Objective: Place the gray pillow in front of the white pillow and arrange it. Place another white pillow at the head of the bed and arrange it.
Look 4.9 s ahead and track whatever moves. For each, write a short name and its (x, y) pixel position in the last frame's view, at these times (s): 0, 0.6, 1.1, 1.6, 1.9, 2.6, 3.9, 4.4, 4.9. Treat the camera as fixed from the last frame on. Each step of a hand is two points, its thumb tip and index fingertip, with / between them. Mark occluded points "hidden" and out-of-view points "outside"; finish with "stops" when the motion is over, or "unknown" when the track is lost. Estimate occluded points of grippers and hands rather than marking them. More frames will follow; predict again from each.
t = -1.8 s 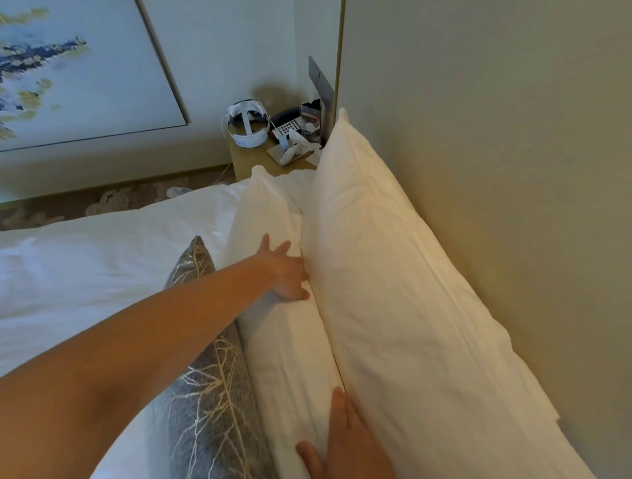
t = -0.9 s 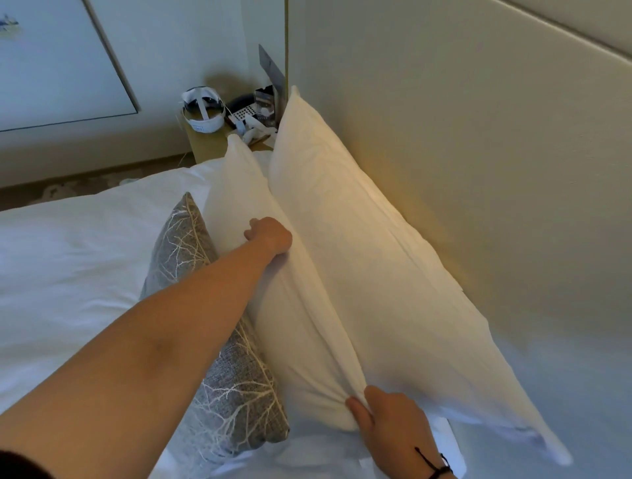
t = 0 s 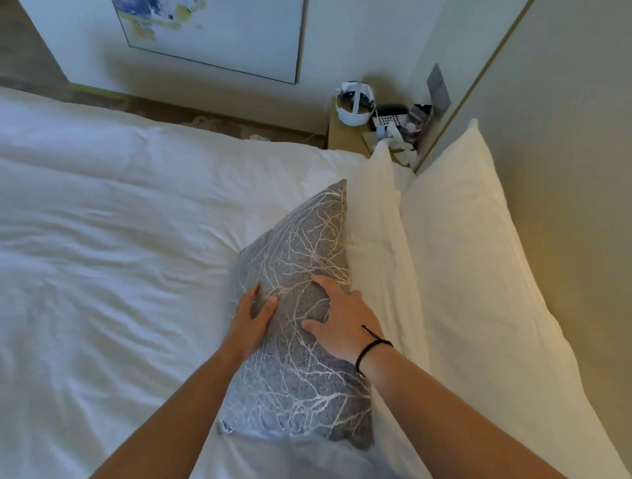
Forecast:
small white pillow: (383, 281) (383, 281) (383, 281) (416, 314) (429, 354) (468, 420) hidden hidden hidden
gray branch-patterned pillow: (291, 316) (345, 300) (342, 302) (346, 314) (348, 336) (383, 421) hidden hidden hidden
left hand: (277, 295)/(261, 281) (329, 271)/(323, 273) (349, 291)/(323, 269) (412, 368)/(349, 297) (418, 377)/(351, 299) outside/(430, 461) unknown
right hand: (301, 318)/(311, 273) (380, 305)/(379, 293) (370, 312)/(378, 287) outside outside outside unknown

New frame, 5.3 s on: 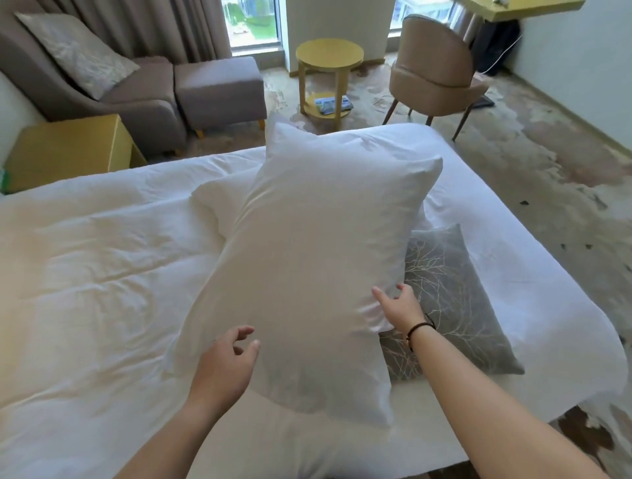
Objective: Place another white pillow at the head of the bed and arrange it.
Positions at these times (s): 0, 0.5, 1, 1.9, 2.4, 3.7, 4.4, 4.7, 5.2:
large white pillow: (311, 272) (309, 261) (298, 232) (287, 257) (295, 264) (191, 330) outside outside outside
left hand: (256, 342)/(255, 331) (294, 329)/(291, 312) (324, 310)/(290, 281) (264, 320)/(258, 319) (295, 381)/(250, 343) outside outside outside outside
right hand: (371, 289)/(398, 286) (359, 276)/(368, 284) (297, 271)/(320, 286) (339, 293)/(297, 261) (350, 289)/(326, 263) (200, 337)/(213, 332) outside outside outside

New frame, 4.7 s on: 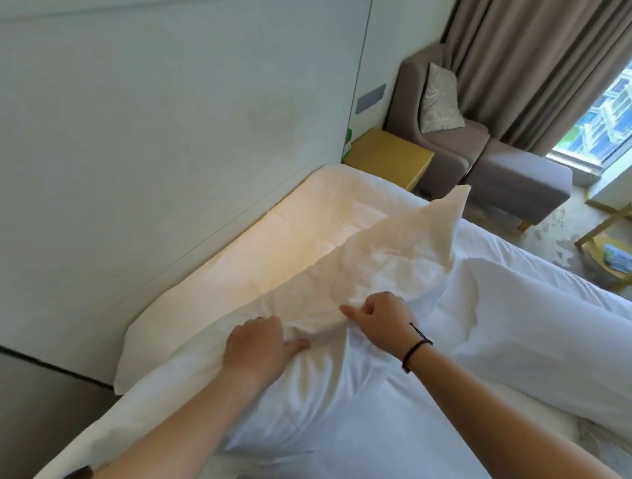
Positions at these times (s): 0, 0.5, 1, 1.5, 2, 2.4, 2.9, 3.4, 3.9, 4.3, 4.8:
large white pillow: (296, 351) (300, 351) (298, 339) (285, 282) (274, 208) (268, 210) (265, 210) (259, 202) stops
small white pillow: (553, 341) (553, 341) (553, 341) (553, 341) (553, 341) (553, 341) (553, 341) (553, 341) (553, 341) (538, 333) (540, 328)
left hand: (312, 339)/(276, 341) (275, 323)/(267, 344) (245, 322)/(225, 332) (221, 211)/(209, 231) (208, 201)/(191, 183) (187, 197)/(174, 205) (184, 196)/(179, 183) (328, 293)/(333, 281) (385, 325)/(382, 308) (383, 328)/(382, 309) (378, 335)/(379, 315)
right hand: (344, 305)/(371, 324) (350, 317)/(340, 270) (332, 282)/(345, 291) (317, 184)/(332, 202) (261, 177)/(285, 164) (253, 190)/(278, 187) (249, 202)/(271, 201) (370, 335)/(392, 332) (462, 346)/(505, 343) (485, 356)/(491, 350) (490, 354)/(488, 355)

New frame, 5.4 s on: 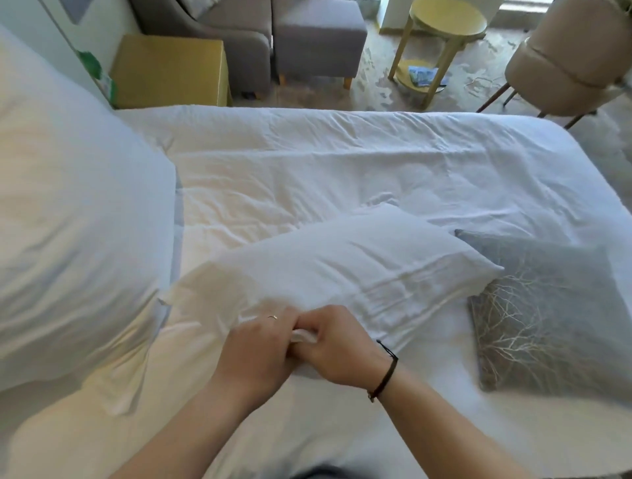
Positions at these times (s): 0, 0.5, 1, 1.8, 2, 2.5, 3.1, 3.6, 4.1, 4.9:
small white pillow: (341, 277) (363, 293) (375, 252) (312, 230) (250, 228) (128, 292) (113, 310) (64, 292) (85, 261) (112, 267)
left hand: (293, 360)/(295, 336) (213, 366)/(212, 364) (247, 361)/(227, 336) (122, 84)/(129, 86) (98, 38)/outside (143, 348)/(145, 357) (213, 389)/(140, 365) (137, 351)/(130, 351) (87, 342)/(90, 341) (39, 381)/(44, 382)
right hand: (293, 344)/(286, 347) (370, 366)/(358, 311) (367, 250)/(357, 255) (323, 203)/(333, 202) (240, 164)/(245, 166) (110, 259)/(139, 254) (161, 258)/(175, 258) (155, 193)/(162, 192) (122, 262)/(139, 224) (152, 311)/(179, 268)

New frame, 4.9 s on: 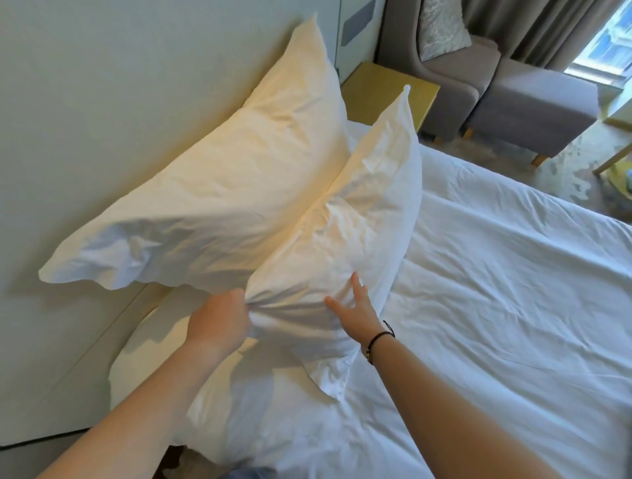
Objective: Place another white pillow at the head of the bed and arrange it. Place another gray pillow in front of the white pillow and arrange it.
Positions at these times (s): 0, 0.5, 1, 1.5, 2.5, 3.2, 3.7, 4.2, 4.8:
large white pillow: (232, 193) (232, 193) (232, 193) (232, 193) (232, 193) (232, 193) (232, 193) (232, 193) (252, 202)
gray branch-patterned pillow: outside outside outside outside (512, 388) (478, 379) (440, 258) (429, 244) (403, 210)
left hand: (243, 302)/(244, 304) (452, 386)/(449, 358) (559, 476)/(538, 435) (513, 464)/(500, 438) (597, 383)/(517, 363) (444, 374)/(440, 382) (412, 317)/(399, 284) (306, 314)/(291, 290) (146, 210)/(139, 194)
right hand: (326, 295)/(354, 271) (488, 430)/(499, 417) outside outside (522, 410)/(525, 370) (568, 318)/(575, 329) (430, 262)/(427, 229) (384, 249)/(391, 237) (306, 240)/(300, 219)

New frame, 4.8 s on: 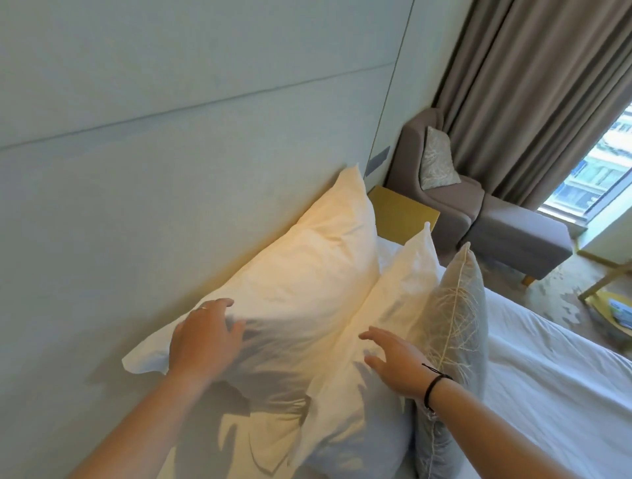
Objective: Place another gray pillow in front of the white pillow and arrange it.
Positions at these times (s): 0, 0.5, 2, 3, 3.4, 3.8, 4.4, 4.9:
large white pillow: (291, 301) (278, 282) (272, 295) (265, 304) (296, 288) (296, 270) (288, 280) (272, 292)
left hand: (240, 316)/(232, 299) (239, 290)/(220, 315) (221, 310)/(200, 316) (214, 275)/(209, 272) (311, 224)/(302, 220) (311, 186)/(323, 186) (278, 231)/(279, 234) (154, 305)/(153, 307)
right hand: (365, 354)/(358, 333) (285, 282)/(280, 260) (289, 250)/(294, 233) (286, 289)/(311, 275) (319, 278)/(345, 274) (318, 273)/(348, 270) (292, 293)/(322, 283) (252, 310)/(284, 291)

